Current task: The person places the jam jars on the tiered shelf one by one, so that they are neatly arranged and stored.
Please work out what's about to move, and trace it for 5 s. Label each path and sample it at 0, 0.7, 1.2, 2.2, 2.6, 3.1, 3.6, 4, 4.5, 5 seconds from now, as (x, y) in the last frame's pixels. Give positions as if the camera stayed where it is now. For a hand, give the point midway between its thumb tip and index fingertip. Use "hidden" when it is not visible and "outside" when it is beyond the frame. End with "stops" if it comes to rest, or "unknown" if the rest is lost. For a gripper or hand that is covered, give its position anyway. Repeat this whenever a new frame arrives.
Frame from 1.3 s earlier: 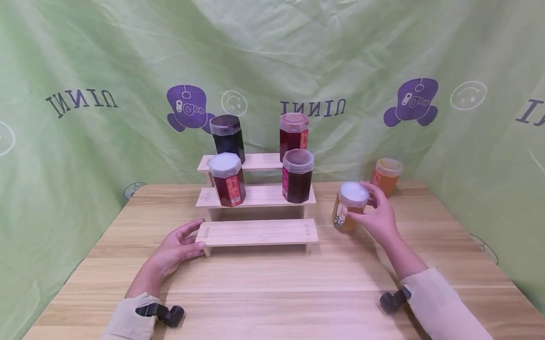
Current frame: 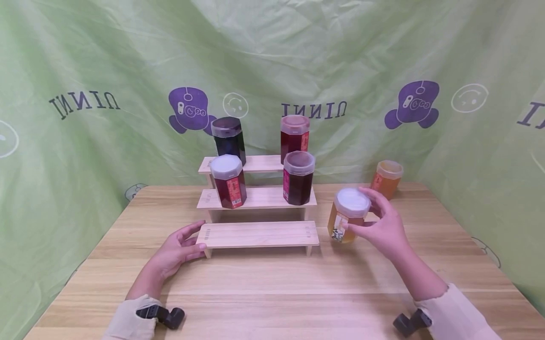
yellow jam jar with white lid: (347, 215) (339, 218) (330, 218) (299, 221) (287, 226) (275, 229) (265, 232) (257, 230) (248, 227) (239, 223)
right hand: (354, 207) (344, 210) (334, 210) (303, 212) (289, 217) (276, 220) (265, 224) (257, 221) (249, 220) (238, 215)

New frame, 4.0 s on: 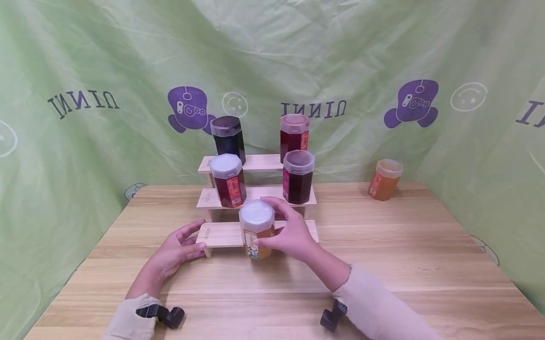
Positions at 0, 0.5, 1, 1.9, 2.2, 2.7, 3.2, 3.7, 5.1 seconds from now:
yellow jam jar with white lid: (257, 230) (248, 226) (238, 222) (229, 220) stops
right hand: (257, 221) (249, 219) (238, 214) (231, 211) (236, 212) (253, 215) (270, 216) (284, 215) (342, 195)

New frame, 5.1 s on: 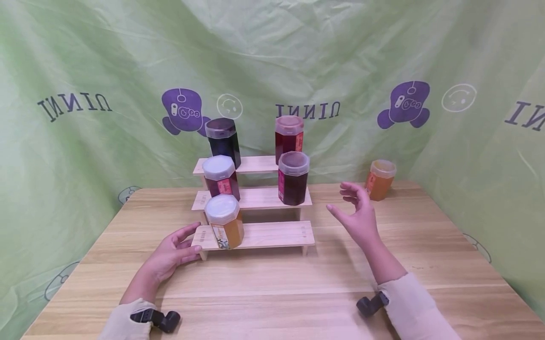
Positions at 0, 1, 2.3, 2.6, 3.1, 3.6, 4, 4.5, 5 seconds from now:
right hand: (337, 196) (371, 186) (390, 176) (389, 174) (388, 171) (388, 171) (388, 173) (386, 174) (387, 178)

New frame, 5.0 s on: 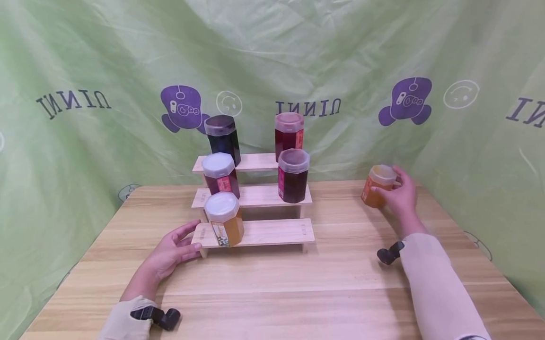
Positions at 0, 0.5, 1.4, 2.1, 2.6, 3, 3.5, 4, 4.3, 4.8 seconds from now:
orange jam jar with clear lid: (378, 186) (377, 191) (370, 201) (362, 207) (358, 209) (356, 212) (352, 215) (342, 217) (334, 218) (321, 218)
right hand: (388, 176) (386, 181) (378, 190) (369, 197) (365, 200) (362, 203) (358, 207) (348, 208) (339, 210) (325, 210)

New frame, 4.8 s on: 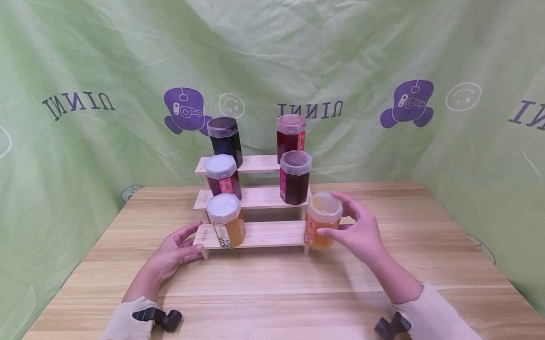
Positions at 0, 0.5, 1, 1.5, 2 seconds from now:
orange jam jar with clear lid: (323, 220) (309, 223) (302, 220) (299, 217) (299, 217)
right hand: (326, 212) (311, 214) (304, 211) (301, 208) (305, 210)

